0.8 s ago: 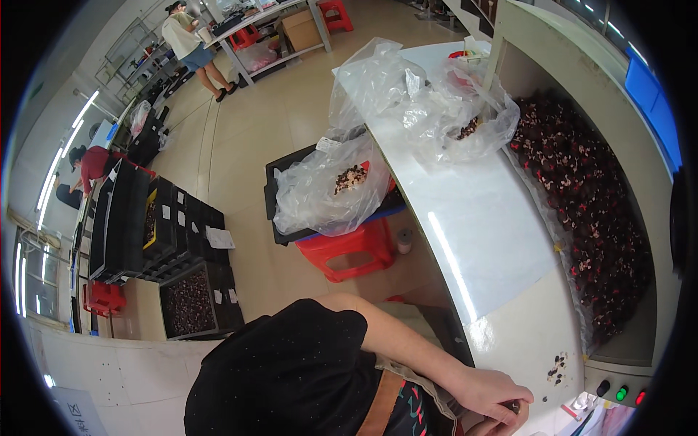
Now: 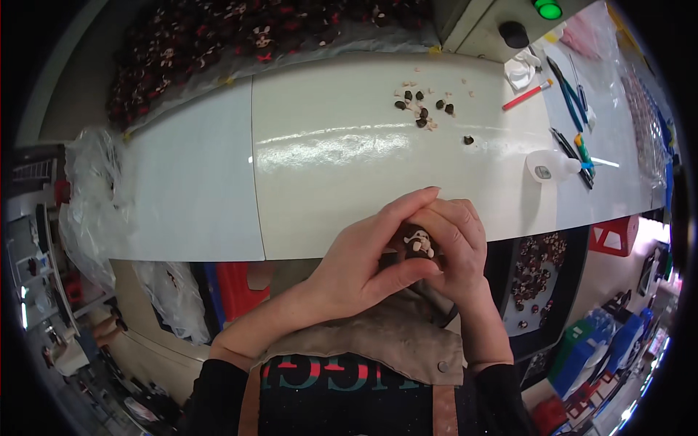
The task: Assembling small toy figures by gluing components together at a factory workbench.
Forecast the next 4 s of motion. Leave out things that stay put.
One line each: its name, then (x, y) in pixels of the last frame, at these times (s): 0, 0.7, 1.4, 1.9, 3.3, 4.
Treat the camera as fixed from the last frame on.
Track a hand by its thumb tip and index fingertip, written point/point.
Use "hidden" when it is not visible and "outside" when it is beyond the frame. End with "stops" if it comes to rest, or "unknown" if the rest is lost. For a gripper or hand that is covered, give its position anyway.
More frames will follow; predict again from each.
small brown toy figure: (418, 244) (407, 235) (402, 229) (408, 227) (511, 256) (544, 261)
left hand: (433, 271)/(426, 193) (422, 267)/(419, 186) (412, 264)/(410, 187) (412, 257)/(415, 179) outside outside
right hand: (412, 241)/(416, 211) (403, 237)/(409, 205) (400, 240)/(416, 205) (398, 239)/(418, 205) (476, 272)/(530, 236) (532, 258)/(550, 249)

